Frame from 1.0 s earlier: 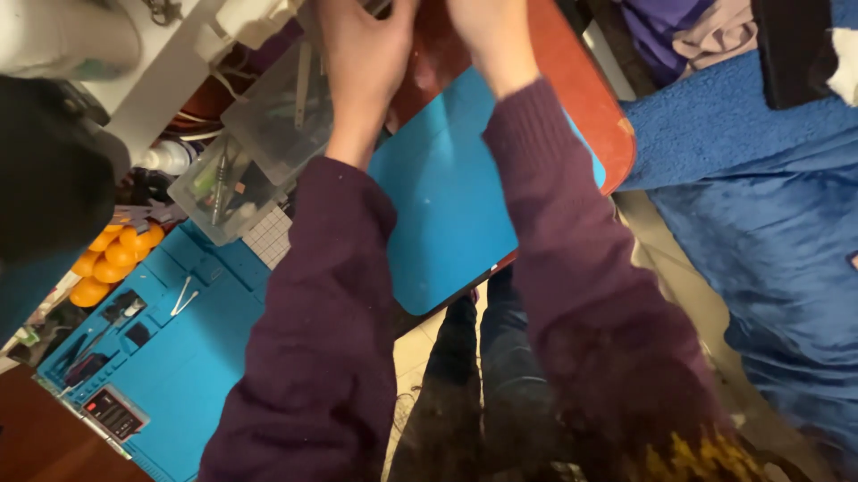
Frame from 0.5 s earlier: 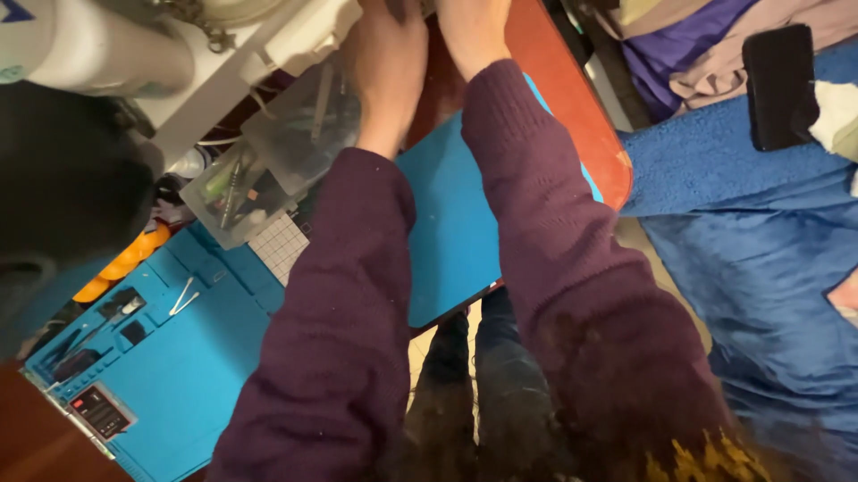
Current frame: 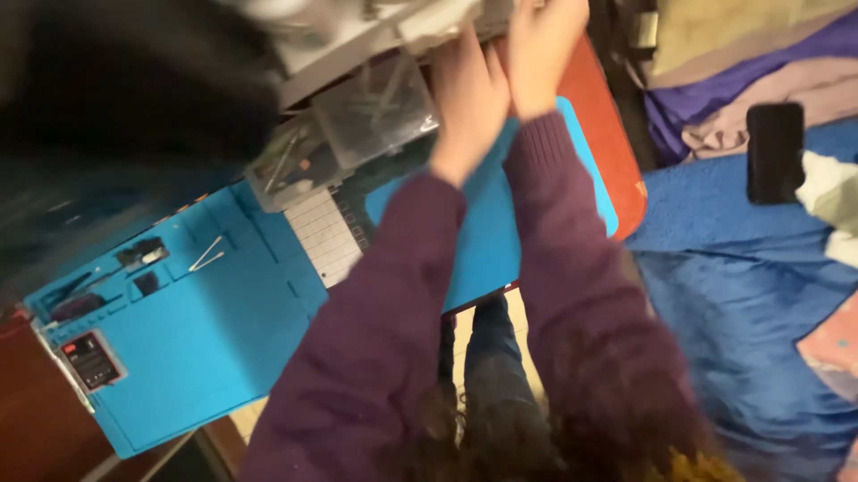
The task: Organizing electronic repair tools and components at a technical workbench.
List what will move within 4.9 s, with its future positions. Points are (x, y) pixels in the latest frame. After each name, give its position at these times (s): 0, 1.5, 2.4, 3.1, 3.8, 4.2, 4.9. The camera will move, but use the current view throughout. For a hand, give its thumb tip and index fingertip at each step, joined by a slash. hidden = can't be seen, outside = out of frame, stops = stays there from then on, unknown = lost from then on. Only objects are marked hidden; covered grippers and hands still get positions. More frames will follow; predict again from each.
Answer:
white and red plastic packet: hidden hidden (12, 263) (79, 231) (102, 236) (63, 240) (63, 240)
left hand: (495, 53)/(471, 28) (240, 400)/(223, 388) (111, 322)/(79, 321) (136, 226)/(93, 220) (150, 222)/(103, 216) (138, 368)/(94, 361) outside
right hand: outside (252, 125)/(255, 101) (181, 266)/(160, 246) (193, 303)/(171, 284) (171, 283)/(127, 265) (205, 348)/(193, 327) outside

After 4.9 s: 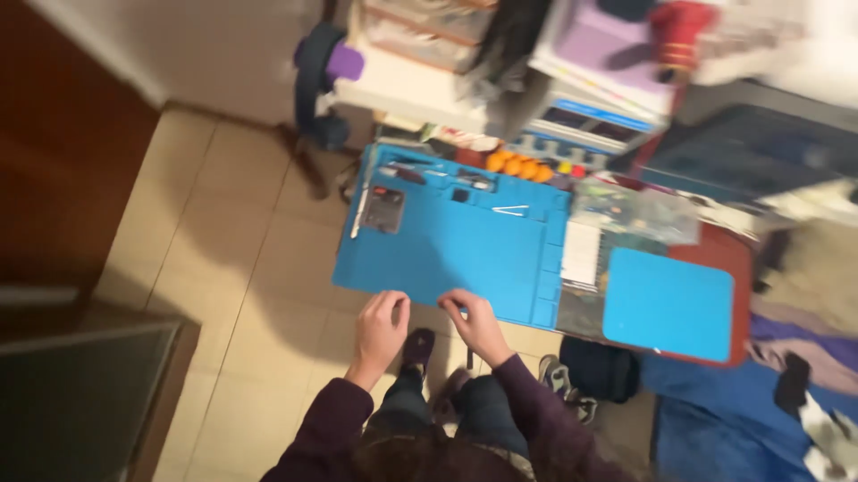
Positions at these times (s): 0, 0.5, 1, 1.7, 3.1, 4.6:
left hand: (405, 300)/(402, 300) (438, 434)/(435, 432) outside outside outside (585, 448)/(579, 445)
right hand: (446, 301)/(442, 300) (506, 430)/(498, 426) outside outside outside (761, 460)/(739, 448)

